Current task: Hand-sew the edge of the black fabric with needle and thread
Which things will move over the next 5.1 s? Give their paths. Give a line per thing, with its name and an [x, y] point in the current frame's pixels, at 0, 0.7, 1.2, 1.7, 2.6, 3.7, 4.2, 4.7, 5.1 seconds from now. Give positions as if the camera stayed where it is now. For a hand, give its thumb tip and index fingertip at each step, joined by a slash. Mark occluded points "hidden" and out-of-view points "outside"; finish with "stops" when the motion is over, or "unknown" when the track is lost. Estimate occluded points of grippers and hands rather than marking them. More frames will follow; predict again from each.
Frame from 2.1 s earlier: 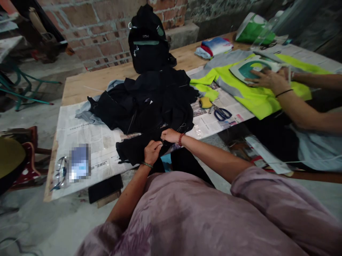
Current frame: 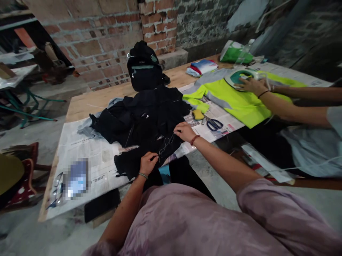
sewing needle with thread: [174, 133] [168, 142] [157, 155] [156, 154] [154, 156] [150, 158] [157, 140] [166, 126] [164, 120]
right hand: [175, 132]/[175, 133] [169, 143]/[169, 144] [158, 155]/[157, 156] [157, 154]/[157, 157] [155, 156]/[154, 158] [153, 152]/[153, 150] [158, 139]/[159, 137] [167, 124]/[167, 124] [172, 111]/[172, 112]

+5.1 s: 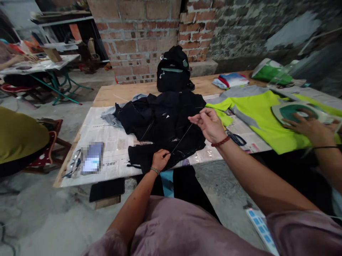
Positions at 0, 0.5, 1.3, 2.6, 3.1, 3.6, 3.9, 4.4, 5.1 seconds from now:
sewing needle with thread: [190, 119] [200, 106] [259, 76] [193, 145] [177, 152] [180, 152] stops
left hand: [169, 154]/[170, 154] [169, 154]/[170, 153] [169, 154]/[170, 154] [162, 160]/[164, 157] [169, 164]/[173, 163] [176, 158]/[176, 159] [178, 160]/[176, 162] [178, 157]/[177, 159] [176, 160]/[173, 162]
right hand: [202, 112]/[200, 113] [211, 101]/[209, 102] [289, 69]/[279, 65] [195, 145]/[192, 144] [180, 157]/[176, 153] [181, 152]/[179, 152] [183, 153]/[180, 153] stops

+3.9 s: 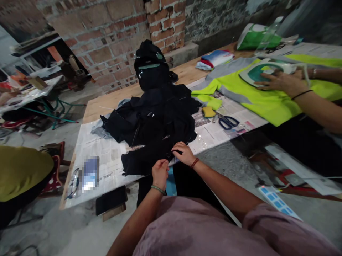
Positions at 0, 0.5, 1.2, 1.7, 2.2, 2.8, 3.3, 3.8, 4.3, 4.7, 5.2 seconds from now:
sewing needle with thread: [172, 151] [172, 152] [172, 151] [172, 152] [172, 151] [173, 152] [172, 151] [172, 151] [173, 150] [176, 146] [177, 160]
left hand: [168, 160]/[168, 162] [168, 157]/[169, 158] [167, 160]/[165, 163] [169, 160]/[167, 161] [170, 159]/[171, 159] [167, 162]/[167, 162] [171, 158]/[171, 161] [162, 168]/[162, 169] [157, 178]/[154, 168] [166, 163]/[167, 155] [162, 167]/[166, 164]
right hand: [173, 151]/[171, 152] [173, 152]/[172, 153] [173, 152]/[171, 154] [173, 152]/[172, 153] [173, 152]/[172, 153] [173, 151]/[172, 153] [173, 151]/[172, 153] [173, 151]/[172, 153] [174, 151]/[171, 152] [179, 148]/[175, 147] [179, 163]/[175, 162]

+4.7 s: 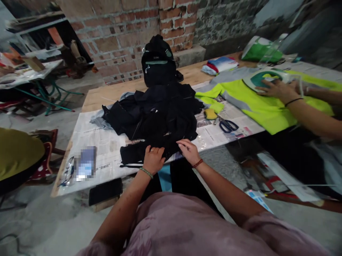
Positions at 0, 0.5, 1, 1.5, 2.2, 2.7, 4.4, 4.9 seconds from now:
sewing needle with thread: [177, 142] [176, 156] [166, 156] [166, 157] [172, 169] [180, 175] hidden hidden
left hand: [166, 157]/[167, 150] [161, 161]/[165, 159] [162, 153]/[164, 153] [162, 153]/[163, 154] [162, 153]/[163, 153] [161, 153]/[162, 152] [159, 156]/[161, 154] [159, 157]/[161, 155]
right hand: [180, 144]/[177, 143] [178, 159]/[175, 158] [164, 158]/[167, 156] [167, 155]/[167, 157] [173, 169]/[173, 173] [182, 178]/[180, 177] unknown

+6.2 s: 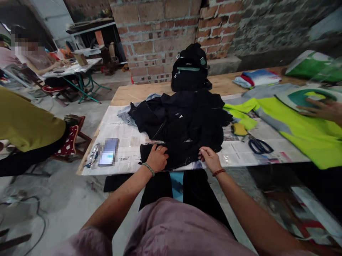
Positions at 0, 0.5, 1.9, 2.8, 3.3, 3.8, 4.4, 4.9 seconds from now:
sewing needle with thread: [199, 150] [200, 149] [202, 148] [201, 148] [203, 150] [187, 163] stops
left hand: [166, 160]/[165, 159] [145, 151]/[146, 150] [179, 164]/[180, 164] [185, 160]/[185, 157] [183, 159]/[184, 158] stops
right hand: [200, 149]/[199, 149] [201, 148]/[199, 149] [204, 148]/[201, 149] [203, 147]/[201, 149] [207, 147]/[205, 148] [189, 167]/[187, 169] [188, 165]/[184, 164] [187, 164]/[184, 165]

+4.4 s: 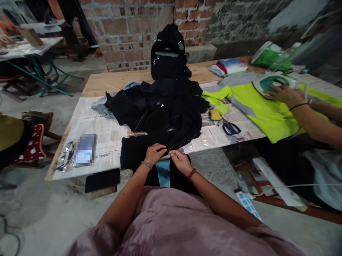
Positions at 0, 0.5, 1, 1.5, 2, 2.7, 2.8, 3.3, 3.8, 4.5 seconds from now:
sewing needle with thread: [169, 151] [168, 151] [166, 149] [166, 149] [165, 148] [164, 148] [164, 148] [165, 147] [164, 147] [181, 147]
right hand: [171, 154]/[168, 154] [170, 153]/[167, 155] [168, 151]/[165, 153] [168, 151]/[164, 153] [167, 151]/[164, 153] [166, 149]/[164, 152] [166, 149]/[164, 152] [167, 148]/[165, 152] [166, 150]/[165, 152] [183, 147]/[181, 146]

